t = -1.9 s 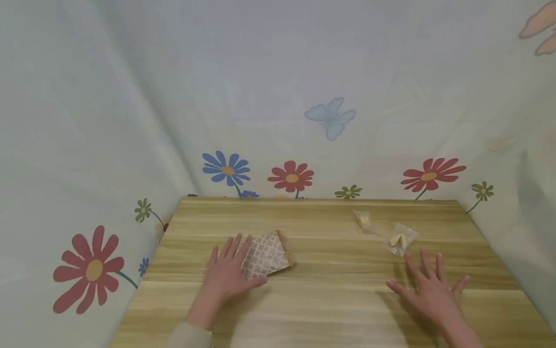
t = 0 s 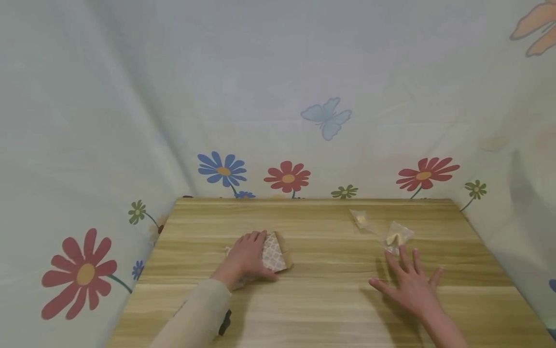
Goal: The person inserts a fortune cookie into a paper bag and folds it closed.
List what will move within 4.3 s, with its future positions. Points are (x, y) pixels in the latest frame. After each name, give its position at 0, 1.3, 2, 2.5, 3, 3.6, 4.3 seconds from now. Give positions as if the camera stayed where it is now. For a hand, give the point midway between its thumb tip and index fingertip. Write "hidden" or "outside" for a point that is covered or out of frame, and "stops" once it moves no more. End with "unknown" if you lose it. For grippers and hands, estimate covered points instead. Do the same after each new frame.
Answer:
right hand: (371, 262) (365, 221) (363, 212) (360, 212) (359, 212) (354, 217) (350, 219)

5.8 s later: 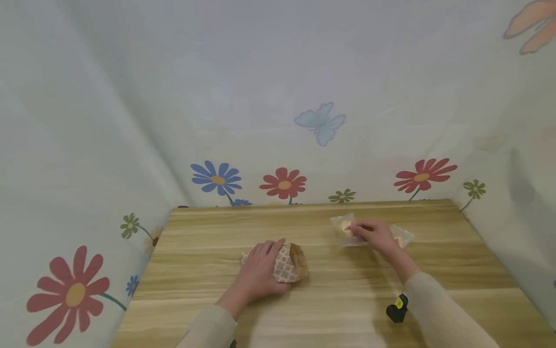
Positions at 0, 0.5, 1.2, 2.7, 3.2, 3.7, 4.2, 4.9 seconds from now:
patterned paper bag: (281, 263) (288, 262) (292, 269) (300, 268) (302, 267) (304, 266) stops
wrapped fortune cookie: (347, 229) (324, 241) (319, 266) (315, 263) (315, 260) (316, 261) hidden hidden
left hand: (282, 259) (290, 259) (295, 265) (302, 265) (304, 263) (305, 261) stops
right hand: (342, 226) (323, 240) (318, 263) (311, 259) (317, 254) (319, 258) (319, 253) (349, 247)

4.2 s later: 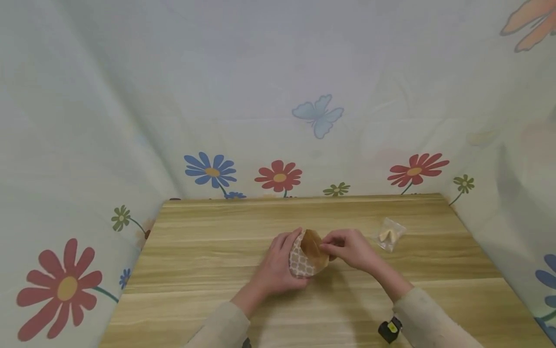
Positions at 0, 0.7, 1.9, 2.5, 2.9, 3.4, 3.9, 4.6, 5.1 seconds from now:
wrapped fortune cookie: (389, 235) (389, 235) (389, 235) (386, 235) (377, 226) (365, 226) (346, 229) (328, 247) (324, 257)
right hand: (314, 247) (344, 241) (392, 230) (388, 225) (380, 222) (367, 218) (349, 220) (328, 234) (324, 243)

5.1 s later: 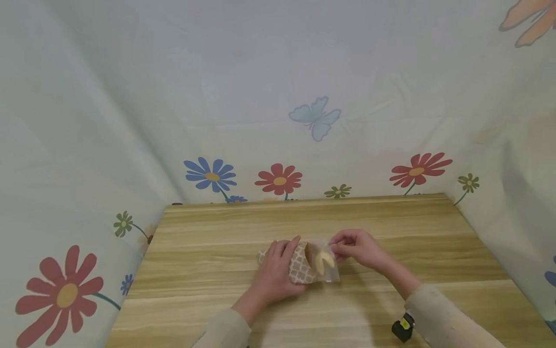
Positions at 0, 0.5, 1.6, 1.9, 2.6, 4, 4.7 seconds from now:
patterned paper bag: (297, 264) (297, 266) (302, 265) (303, 263) (305, 257) (314, 266) (310, 273)
wrapped fortune cookie: (324, 260) (322, 264) (314, 256) (313, 258) (310, 254) hidden hidden
left hand: (298, 258) (297, 260) (302, 259) (301, 257) (302, 253) (296, 237) (294, 239)
right hand: (325, 246) (321, 248) (310, 248) (322, 246) (319, 249) (321, 236) (323, 240)

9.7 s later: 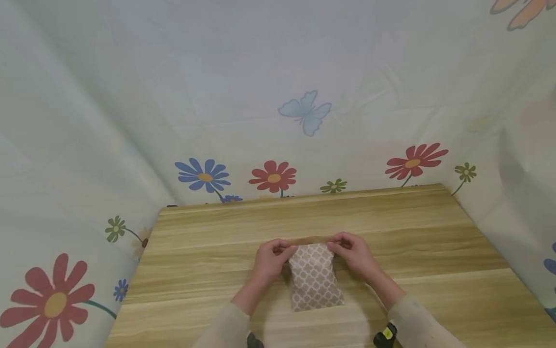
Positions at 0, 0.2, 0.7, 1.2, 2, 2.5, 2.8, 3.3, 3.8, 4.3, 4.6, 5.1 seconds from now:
patterned paper bag: (314, 275) (315, 276) (316, 277) (315, 280) (317, 282) (318, 283) (318, 283) (318, 285) (318, 286) (317, 287) (315, 288) (313, 290)
left hand: (290, 245) (289, 246) (287, 247) (286, 248) (288, 251) (290, 251) (291, 250) (296, 253) (298, 254) stops
right hand: (322, 242) (323, 243) (324, 243) (322, 243) (324, 245) (321, 243) (318, 249) (315, 251) (309, 254) (306, 256) (310, 256) (312, 258)

